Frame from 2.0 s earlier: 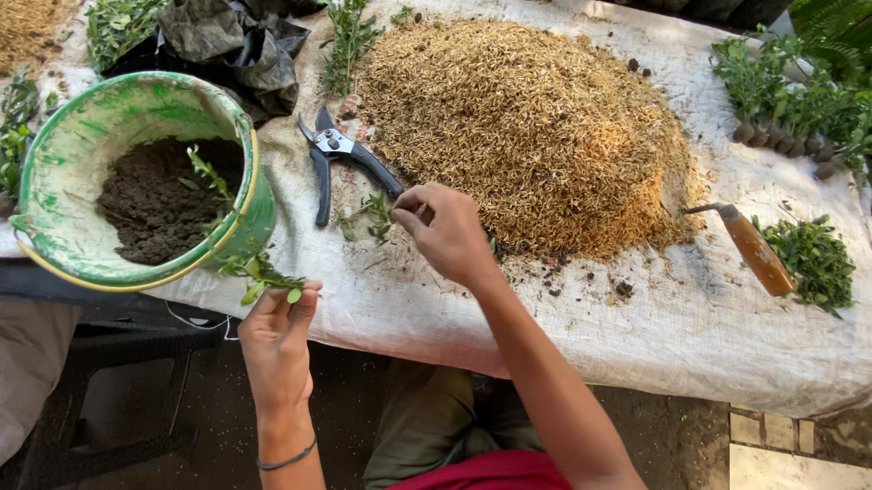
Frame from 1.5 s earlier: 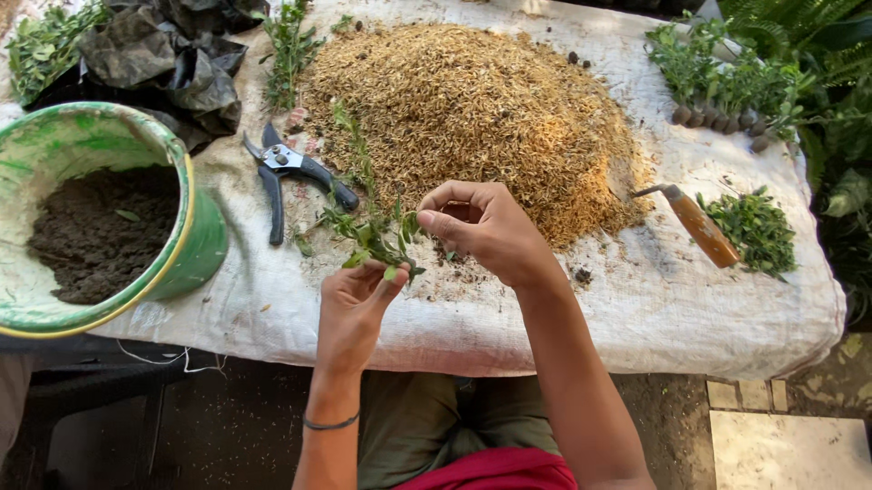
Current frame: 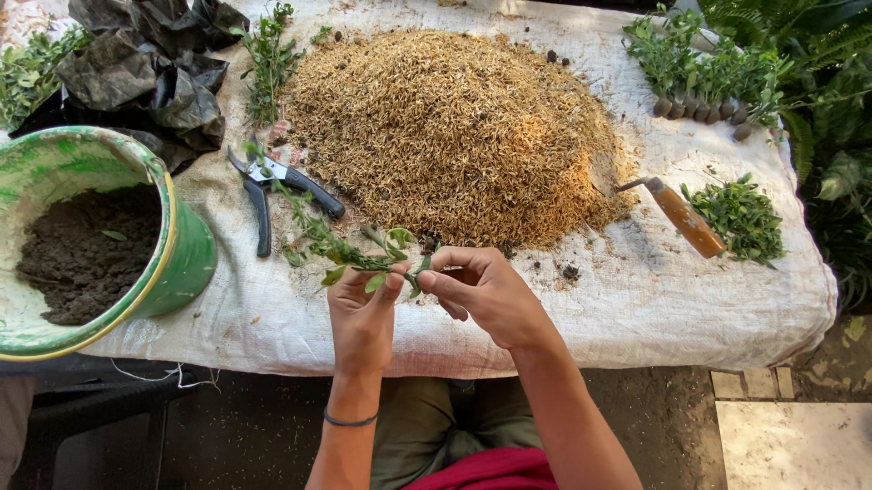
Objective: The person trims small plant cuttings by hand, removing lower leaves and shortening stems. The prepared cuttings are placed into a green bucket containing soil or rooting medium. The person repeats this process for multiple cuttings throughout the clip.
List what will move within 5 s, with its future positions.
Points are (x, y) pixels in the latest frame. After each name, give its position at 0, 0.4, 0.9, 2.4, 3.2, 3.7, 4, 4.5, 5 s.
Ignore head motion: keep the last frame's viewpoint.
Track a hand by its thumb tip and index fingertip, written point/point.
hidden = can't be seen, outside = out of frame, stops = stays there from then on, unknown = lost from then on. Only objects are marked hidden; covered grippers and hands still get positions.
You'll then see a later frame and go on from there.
bunch of leafy green cuttings: (352, 253) (366, 237) (338, 217) (375, 207) (406, 210) (403, 230) (405, 215) (432, 135) (490, 42)
left hand: (399, 275)/(399, 268) (405, 258)/(410, 255) (374, 234)/(381, 230) (410, 236)/(413, 232) (437, 250)/(438, 253) (447, 269)/(444, 267) (441, 256)/(435, 255) (452, 173)/(429, 180) (486, 98)/(485, 90)
right hand: (420, 277)/(422, 288) (428, 280)/(431, 284) (452, 267)/(447, 262) (447, 238)/(445, 237) (442, 259)/(431, 251) (443, 271)/(434, 275) (439, 259)/(432, 264) (455, 187)/(444, 181) (486, 107)/(475, 102)

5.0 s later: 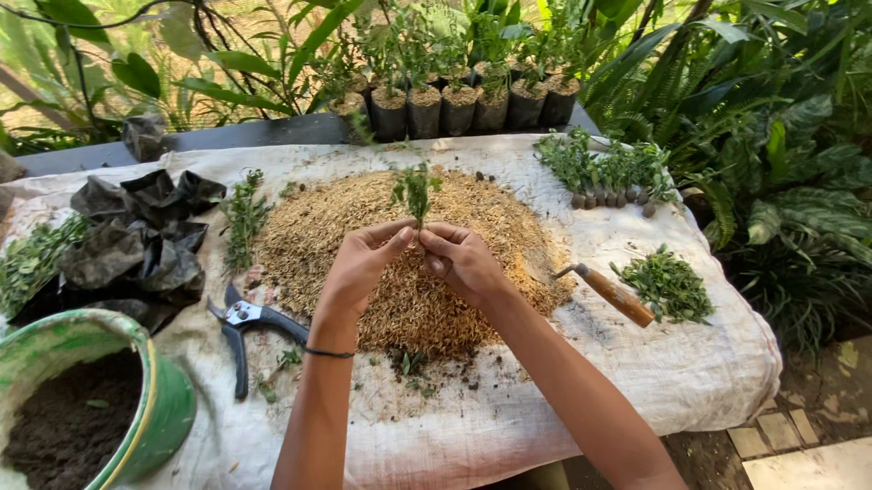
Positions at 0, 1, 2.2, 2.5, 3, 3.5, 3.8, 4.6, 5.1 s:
bunch of leafy green cuttings: (414, 191) (396, 214) (396, 226) (406, 222) (418, 198) (387, 220) (378, 236) (416, 210) (432, 190)
left hand: (416, 234)/(417, 226) (414, 252)/(413, 253) (413, 258)/(413, 259) (415, 254)/(416, 253) (413, 249)/(417, 239) (378, 230)/(377, 209) (364, 231)/(366, 228) (314, 220)/(342, 211) (409, 248)/(421, 235)
right hand: (423, 236)/(413, 233) (412, 264)/(405, 262) (415, 256)/(410, 268) (425, 251)/(419, 264) (434, 241)/(424, 250) (417, 260)/(412, 268) (396, 283)/(398, 296) (421, 264)/(414, 271) (446, 236)/(434, 241)

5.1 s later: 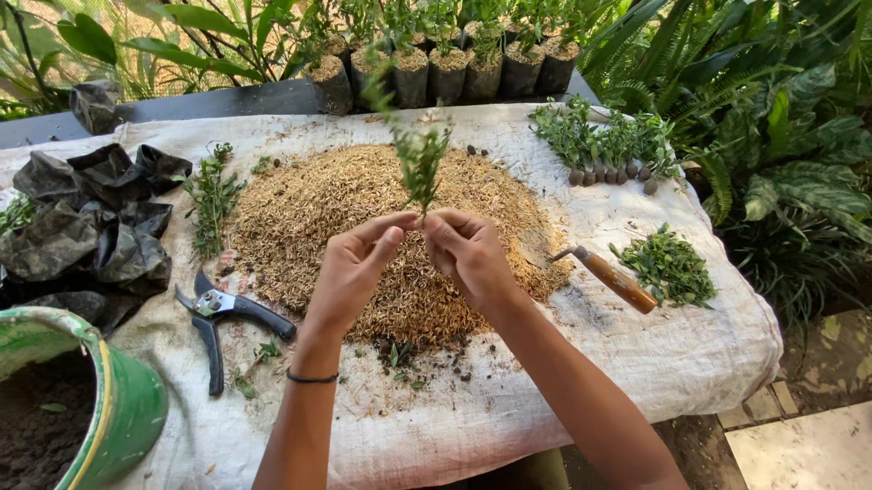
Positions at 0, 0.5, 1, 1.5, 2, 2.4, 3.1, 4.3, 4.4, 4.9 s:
bunch of leafy green cuttings: (420, 166) (374, 212) (102, 320) outside outside outside outside (139, 371) (256, 328) (383, 330)
small lump of dark mud: hidden hidden hidden hidden hidden hidden hidden (273, 350) (354, 340) (427, 339)
left hand: (395, 232)/(408, 217) (403, 256)/(400, 249) (215, 324)/(215, 322) outside outside outside outside (215, 381)/(200, 373) (314, 356)/(296, 342) (423, 338)/(418, 330)
right hand: (436, 218)/(422, 224) (404, 251)/(400, 261) (221, 327)/(224, 336) (41, 382)/(42, 396) (98, 406)/(57, 384) (41, 401)/(48, 412) (29, 398)/(34, 414) (264, 368)/(252, 348) (345, 347)/(345, 317) (431, 339)/(425, 325)

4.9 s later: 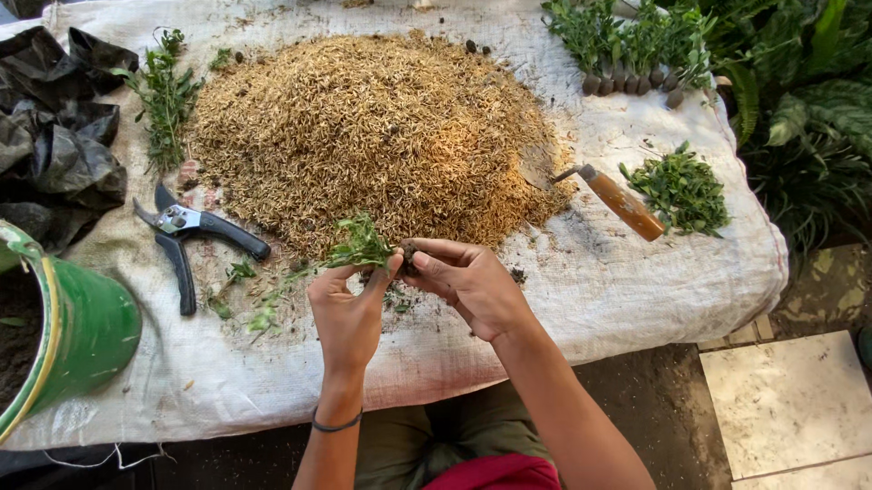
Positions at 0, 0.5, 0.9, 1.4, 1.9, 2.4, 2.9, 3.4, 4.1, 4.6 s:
bunch of leafy green cuttings: (360, 248) (350, 242) (366, 242) (371, 251) (380, 263) (384, 272) (369, 253) (374, 257) (390, 240) (418, 214)
small lump of dark mud: (410, 259) (408, 254) (418, 259) (423, 255) (425, 258) (426, 260) (431, 250) (433, 256) (435, 259) (457, 244)
left hand: (405, 257)/(399, 249) (406, 252)/(401, 244) (410, 260)/(408, 254) (413, 256)/(417, 256) (417, 250)/(411, 264) (419, 250)/(412, 269) (424, 253)/(414, 278) (423, 252)/(425, 266) (418, 259)/(424, 257) (391, 253)/(389, 252)
right hand: (414, 259)/(409, 244) (409, 265)/(410, 234) (418, 261)/(415, 240) (428, 259)/(422, 238) (429, 251)/(425, 237) (427, 251)/(425, 240) (441, 244)/(428, 231) (445, 243)/(429, 235) (443, 256)/(432, 242) (466, 238)/(455, 227)

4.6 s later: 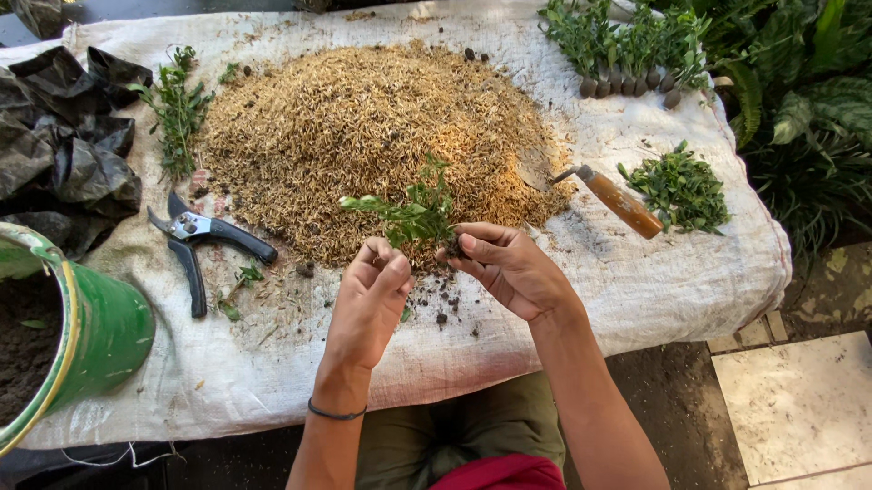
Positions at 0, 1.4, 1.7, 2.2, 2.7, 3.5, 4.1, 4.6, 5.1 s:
bunch of leafy green cuttings: (417, 218) (361, 247) (369, 265) (366, 275) (343, 244) (350, 249) (368, 243) (372, 261) (371, 238)
small lump of dark mud: (455, 246) (422, 254) (417, 262) (420, 267) (412, 252) (415, 259) stops
left hand: (391, 255)/(389, 254) (413, 252)/(415, 255) (415, 257)/(413, 266) (418, 260)/(407, 271) (400, 247)/(406, 246) (403, 252)/(406, 247) (418, 253)/(419, 250) (402, 246)/(403, 253) (412, 254)/(410, 247)
right hand: (464, 240)/(453, 229) (425, 259)/(414, 235) (420, 263)/(416, 241) (423, 262)/(418, 246) (412, 265)/(410, 232) (415, 260)/(413, 236) (424, 252)/(416, 236) stops

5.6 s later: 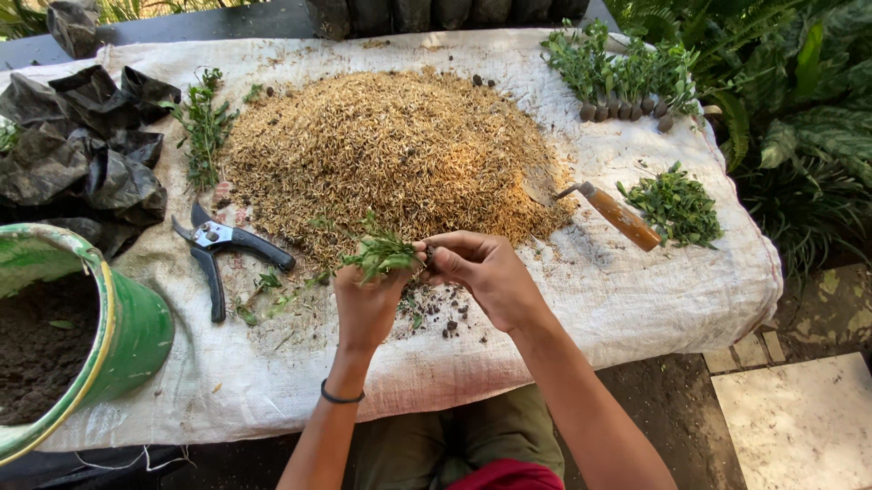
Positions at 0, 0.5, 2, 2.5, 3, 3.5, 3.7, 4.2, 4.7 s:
bunch of leafy green cuttings: (379, 252) (376, 250) (385, 243) (387, 257) (367, 221) (398, 208) (401, 205) (414, 197) (337, 235)
small lump of dark mud: (429, 255) (427, 253) (433, 261) (434, 274) (425, 254) (435, 249) (437, 247) (443, 250) hidden
left hand: (421, 260)/(418, 260) (423, 250)/(423, 242) (428, 256)/(428, 242) (430, 278)/(428, 275) (420, 249)/(422, 237) (426, 248)/(429, 231) (430, 244)/(435, 235) (439, 237)/(437, 231) (375, 267)/(376, 251)
right hand: (431, 253)/(422, 242) (421, 259)/(419, 238) (440, 264)/(433, 245) (435, 271)/(426, 263) (421, 263)/(421, 233) (435, 252)/(435, 233) (437, 254)/(435, 237) (436, 251)/(440, 232) (466, 272)/(461, 249)

